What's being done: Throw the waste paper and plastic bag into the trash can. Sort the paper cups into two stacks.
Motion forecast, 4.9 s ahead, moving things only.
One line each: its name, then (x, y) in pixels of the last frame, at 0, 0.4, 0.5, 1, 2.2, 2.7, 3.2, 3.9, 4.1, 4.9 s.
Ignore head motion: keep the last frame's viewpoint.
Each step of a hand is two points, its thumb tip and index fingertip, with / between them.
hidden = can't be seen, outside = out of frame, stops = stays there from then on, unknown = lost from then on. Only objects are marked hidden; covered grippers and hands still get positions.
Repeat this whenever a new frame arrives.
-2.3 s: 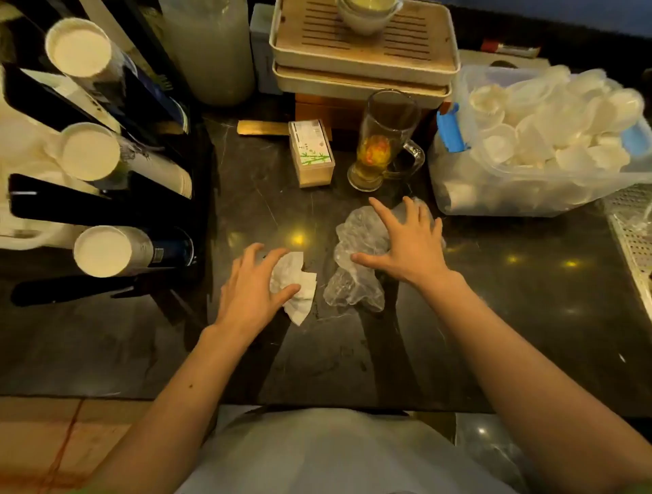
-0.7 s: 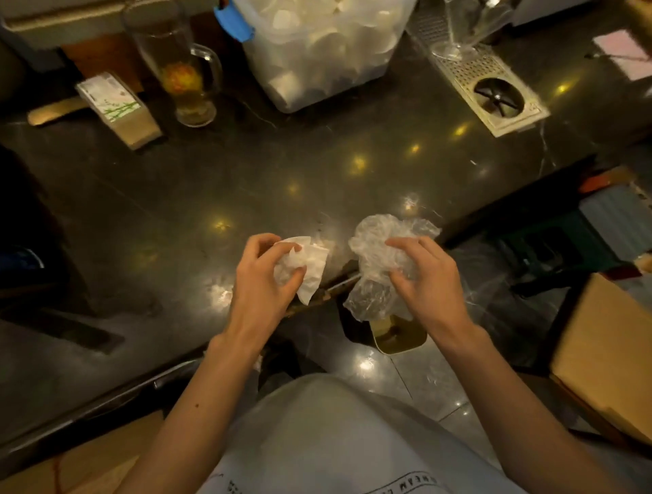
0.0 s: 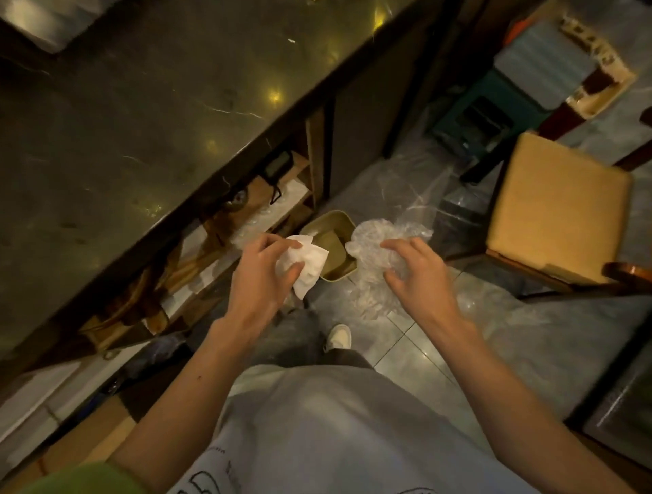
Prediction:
crumpled white paper: (306, 263) (319, 241) (320, 241) (324, 249) (323, 240) (322, 243) (322, 243) (322, 243) hidden hidden
clear plastic bag: (379, 259) (365, 241) (364, 243) (353, 246) (338, 242) (343, 238) (343, 238) hidden hidden hidden
left hand: (301, 262)/(299, 245) (314, 237)/(313, 226) (316, 237)/(314, 228) (323, 242)/(316, 238) (324, 249)/(321, 239) (332, 242)/(328, 237) (344, 218)/(339, 211) (530, 156)/(528, 130) outside outside
right hand: (386, 271)/(382, 245) (371, 246)/(372, 228) (369, 245)/(372, 228) (354, 246)/(358, 234) (338, 252)/(340, 237) (346, 246)/(346, 233) (371, 220)/(373, 206) (560, 186)/(591, 160) outside outside

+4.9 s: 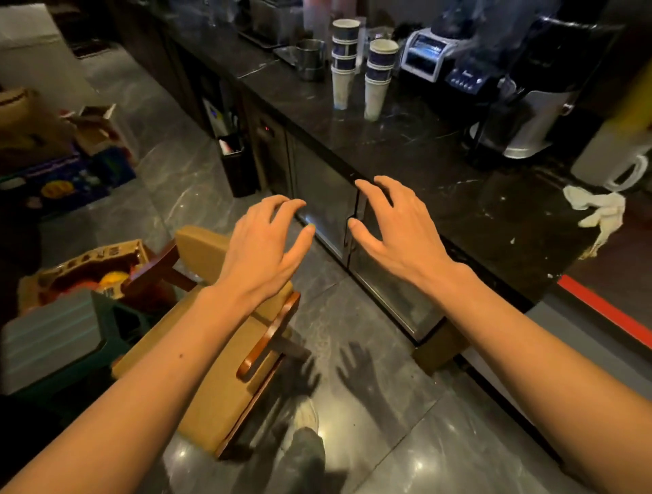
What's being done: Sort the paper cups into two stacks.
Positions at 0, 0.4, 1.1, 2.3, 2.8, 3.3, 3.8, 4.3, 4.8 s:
white paper cup with green base: hidden hidden (389, 24) (378, 32) (383, 4) (418, 50) (413, 90) (393, 48) (393, 48)
blue paper cup: (382, 58) (382, 58) (382, 58) (382, 58) (382, 58) (382, 58) (382, 58) (382, 58) (393, 5)
left hand: (309, 227)/(298, 205) (330, 129)/(324, 116) (372, 70)/(366, 63) (381, 63)/(376, 48) (380, 62)/(378, 47) (379, 64)/(377, 53) (380, 66)/(378, 54) (379, 64)/(379, 51) (378, 71)/(379, 53)
right hand: (355, 221)/(364, 182) (362, 135)/(371, 110) (394, 68)/(403, 49) (377, 54)/(397, 42) (390, 23)/(409, 13) (425, 65)/(450, 66) (410, 103)/(444, 103) (375, 50)/(404, 43) (401, 12)/(430, 7)

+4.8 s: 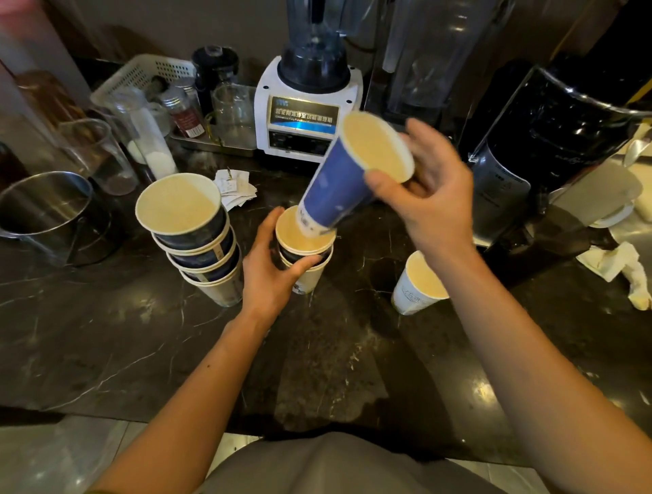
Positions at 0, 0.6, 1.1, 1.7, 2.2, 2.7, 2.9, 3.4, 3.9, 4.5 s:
blue paper cup: (351, 173) (366, 257) (369, 265) stops
white paper cup with blue base: (304, 234) (304, 234) (304, 234) (304, 234) (299, 227) (313, 184) (377, 170) (467, 240) (427, 278) (425, 282)
blue paper cup: (297, 258) (297, 258) (297, 258) (297, 258) (297, 258) (297, 258) (297, 258) (297, 258) (297, 258) (319, 204)
left hand: (316, 256)/(280, 208) (315, 259)/(277, 214) (317, 259)/(278, 214) (317, 260)/(278, 215) (314, 255)/(278, 213) (315, 258)/(277, 215) (314, 259)/(275, 215) (316, 258)/(275, 216) (319, 263)/(280, 216) (314, 280)/(284, 234)
right hand: (367, 174)/(408, 130) (360, 263)/(383, 219) (316, 254)/(337, 191) (292, 254)/(299, 183) (295, 245)/(300, 240) (353, 162)/(357, 166) (435, 149)/(435, 151) (502, 240)/(499, 237) (413, 268)/(413, 255) (351, 194)/(347, 187)

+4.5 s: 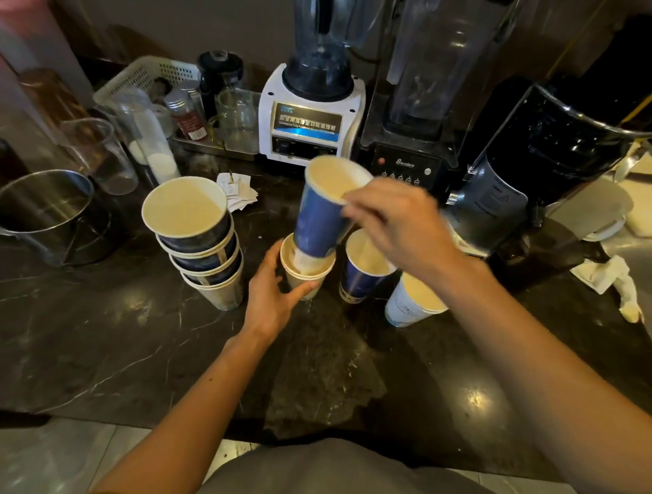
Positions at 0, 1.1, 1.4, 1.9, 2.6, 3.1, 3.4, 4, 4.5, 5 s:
white paper cup with green base: (406, 307) (406, 307) (406, 307) (406, 307) (367, 285) (343, 288) (344, 291) hidden hidden hidden
blue paper cup: (364, 268) (364, 268) (364, 268) (368, 284) (309, 281) (296, 283) stops
blue paper cup: (326, 211) (419, 249) (419, 249) (391, 246) (312, 244) (297, 248) (298, 253) (298, 253) (298, 253) hidden
nested pair of white paper cups: (305, 274) (382, 205) (459, 208) (441, 282) (375, 243) (353, 253) (345, 250) stops
blue paper cup: (187, 215) (187, 215) (187, 215) (187, 215) (187, 215) (187, 215) (187, 215) (181, 193) (296, 183) (291, 247)
left hand: (315, 285)/(287, 238) (388, 231)/(347, 162) (393, 263)/(354, 193) (384, 281)/(357, 227) (327, 274)/(285, 228) (317, 282)/(261, 236) (253, 288)/(222, 267) (217, 255)/(169, 214) (217, 257)/(163, 216) (218, 259)/(172, 217)
right hand: (357, 202)/(353, 195) (369, 258)/(397, 179) (441, 250)/(480, 186) (420, 312)/(452, 262) (358, 276)/(384, 236) (345, 293)/(374, 233) (311, 248)/(320, 197) (211, 188)/(210, 192) (347, 177)/(340, 172) (303, 271)/(297, 267)

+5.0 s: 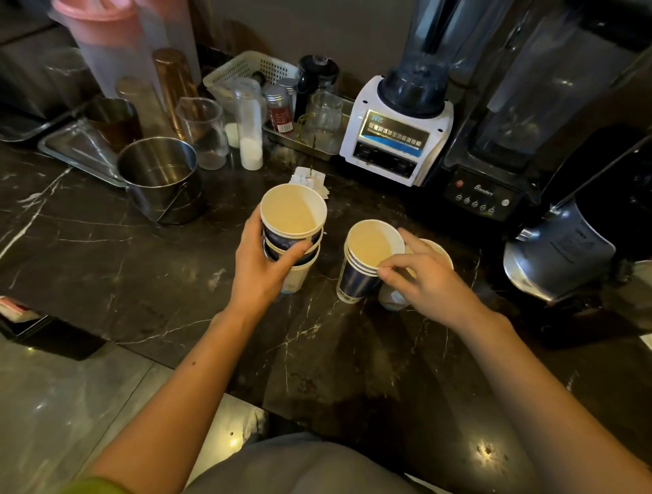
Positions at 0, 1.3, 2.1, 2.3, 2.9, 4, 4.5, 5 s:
white paper cup with green base: (293, 211) (487, 188) (429, 256) stops
blue paper cup: (287, 239) (287, 239) (287, 239) (288, 217) (417, 176) (377, 243) stops
white paper cup with green base: hidden hidden hidden hidden (290, 229) (289, 228) (344, 166) (473, 210)
left hand: (306, 243)/(271, 197) (301, 249)/(267, 202) (304, 248)/(271, 202) (305, 250)/(271, 202) (305, 251)/(268, 204) (302, 257)/(272, 213) (299, 259)/(268, 213) (296, 260)/(266, 213)
right hand: (378, 272)/(371, 267) (525, 195)/(521, 183) (344, 238)/(338, 209) (298, 240)/(291, 234) (469, 180)/(465, 172) (302, 249)/(298, 255) (384, 158)/(377, 153) (509, 226)/(499, 219)

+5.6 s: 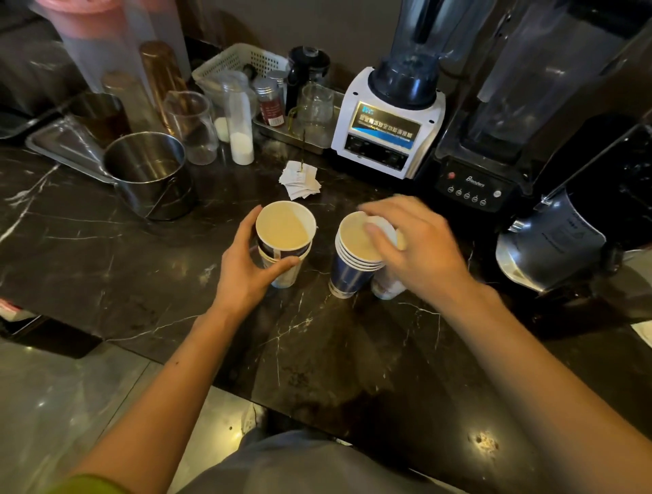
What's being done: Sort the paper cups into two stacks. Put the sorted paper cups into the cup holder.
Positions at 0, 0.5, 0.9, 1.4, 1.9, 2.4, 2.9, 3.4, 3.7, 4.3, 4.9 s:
white paper cup with green base: (441, 225) (424, 245) (424, 245) (424, 245) (424, 245) (424, 245) hidden hidden hidden hidden hidden
blue paper cup: (284, 232) (294, 198) (399, 175) (366, 232) (372, 230) (372, 230) (372, 230) (371, 232) (384, 236) outside outside
white printed paper cup: (284, 274) (284, 274) (284, 274) (284, 243) (373, 160) (515, 161) (442, 234) (439, 238) (452, 246) outside hidden
left hand: (294, 261)/(259, 208) (293, 269)/(258, 221) (292, 268)/(258, 221) (292, 266)/(259, 218) (345, 198)/(309, 119) (419, 232)/(378, 139) (376, 277)/(332, 206) (372, 275)/(349, 224) (387, 279)/(359, 227) outside/(650, 394) outside
right hand: (354, 230)/(348, 210) (317, 201)/(313, 196) (429, 186)/(423, 168) (367, 265)/(354, 254) (340, 240)/(384, 141) (475, 203)/(545, 140) (415, 264)/(447, 220) (394, 276)/(442, 229) (407, 279)/(469, 241) outside unknown

